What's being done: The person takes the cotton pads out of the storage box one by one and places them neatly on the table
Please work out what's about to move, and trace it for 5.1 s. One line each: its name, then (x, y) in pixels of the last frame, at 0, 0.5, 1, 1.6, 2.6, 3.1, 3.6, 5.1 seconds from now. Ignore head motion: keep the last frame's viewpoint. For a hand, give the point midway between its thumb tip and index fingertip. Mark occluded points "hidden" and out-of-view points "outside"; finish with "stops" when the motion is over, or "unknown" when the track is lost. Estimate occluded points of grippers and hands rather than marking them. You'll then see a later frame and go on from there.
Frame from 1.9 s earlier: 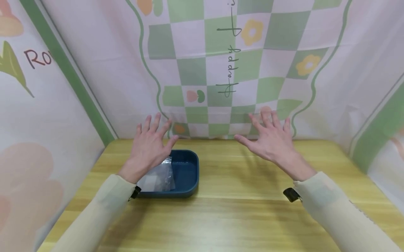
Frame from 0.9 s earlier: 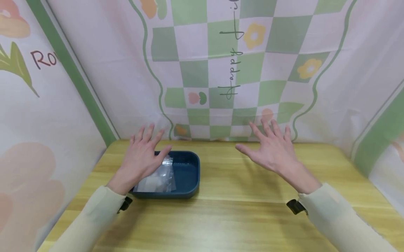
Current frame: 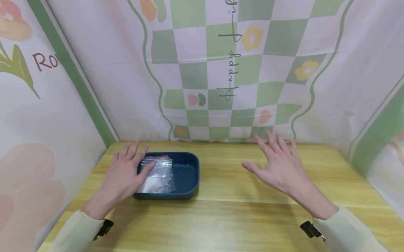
dark blue storage box: (163, 176) (163, 176) (163, 176) (162, 175) (174, 176) (180, 176) stops
cotton pad in clear zip bag: (157, 175) (157, 175) (157, 175) (157, 175) (157, 175) (157, 175) (157, 175) (169, 173)
left hand: (160, 154) (150, 161) (141, 169) (139, 177) (152, 178) (158, 179) stops
right hand: (259, 149) (262, 158) (266, 176) (270, 200) (257, 197) (238, 183) (207, 167) (190, 169)

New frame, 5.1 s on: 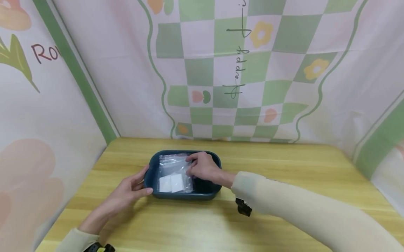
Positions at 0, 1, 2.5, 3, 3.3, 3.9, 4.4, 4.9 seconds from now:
cotton pad in clear zip bag: (176, 174) (178, 171) (250, 170) (249, 173) (249, 173) (248, 173) (247, 174) (246, 168)
right hand: (194, 168) (187, 164) (256, 161) (257, 166) (257, 167) (257, 167) (258, 168) (248, 163)

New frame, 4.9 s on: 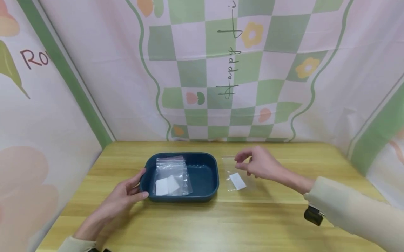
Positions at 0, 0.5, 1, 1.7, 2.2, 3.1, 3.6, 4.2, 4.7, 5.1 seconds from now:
cotton pad in clear zip bag: (173, 176) (173, 176) (173, 176) (170, 176) (171, 176) (173, 173) (197, 163) (242, 155) (260, 169) (265, 168)
right hand: (243, 163) (200, 172) (189, 174) (183, 173) (190, 172) (186, 169) (206, 157) (255, 149) (274, 162) (277, 164)

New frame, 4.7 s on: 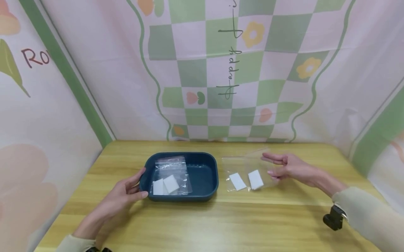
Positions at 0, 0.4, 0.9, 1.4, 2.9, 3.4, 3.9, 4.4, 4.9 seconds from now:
right hand: (274, 163) (278, 164) (277, 169) (277, 170) (278, 166) (239, 164) (199, 173) (193, 173) (186, 175)

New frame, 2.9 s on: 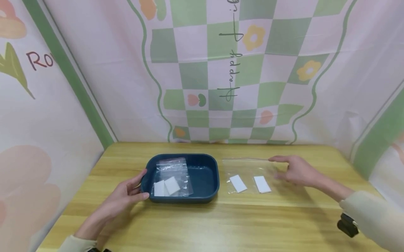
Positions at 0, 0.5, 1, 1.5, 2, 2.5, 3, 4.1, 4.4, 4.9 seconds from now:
cotton pad in clear zip bag: (174, 176) (174, 176) (174, 176) (174, 176) (173, 177) (169, 177) (172, 176) (176, 174) (182, 171) (198, 159)
right hand: (278, 167) (240, 165) (200, 174) (194, 175) (187, 176) (177, 174) (185, 174) (190, 169) (194, 165) (209, 153)

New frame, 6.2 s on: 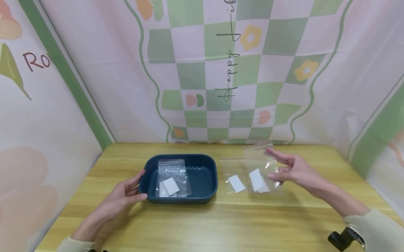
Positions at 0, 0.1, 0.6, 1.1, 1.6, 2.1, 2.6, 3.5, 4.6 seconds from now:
cotton pad in clear zip bag: (262, 167) (267, 168) (282, 172) (289, 174) (292, 174) (292, 175) (292, 176) (291, 177) (288, 174)
right hand: (276, 160) (282, 162) (298, 166) (303, 169) (306, 170) (304, 172) (304, 174) (305, 174) (247, 168)

